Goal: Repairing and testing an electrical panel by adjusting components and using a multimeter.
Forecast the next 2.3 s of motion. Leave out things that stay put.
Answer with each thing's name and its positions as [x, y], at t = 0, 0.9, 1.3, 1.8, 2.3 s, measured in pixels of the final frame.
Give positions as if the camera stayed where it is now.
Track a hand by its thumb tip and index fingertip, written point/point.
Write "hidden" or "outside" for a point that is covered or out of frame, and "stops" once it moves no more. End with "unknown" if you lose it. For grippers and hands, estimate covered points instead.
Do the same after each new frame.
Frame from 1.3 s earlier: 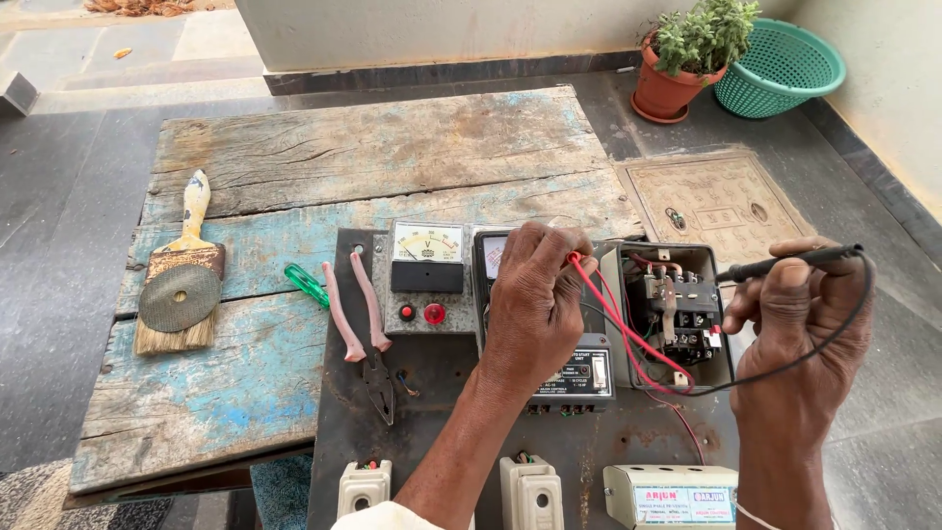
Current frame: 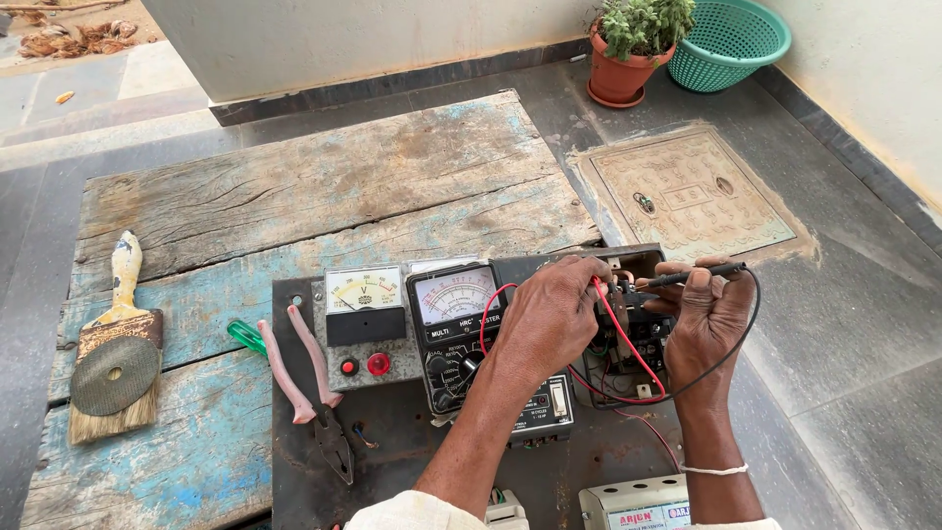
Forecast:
black multimeter probe: [689, 275] [663, 273] [656, 272] stops
right hand: [701, 273]/[701, 267] [658, 271]/[659, 264] [645, 273]/[643, 269] [639, 272]/[644, 268] [634, 274]/[636, 272]

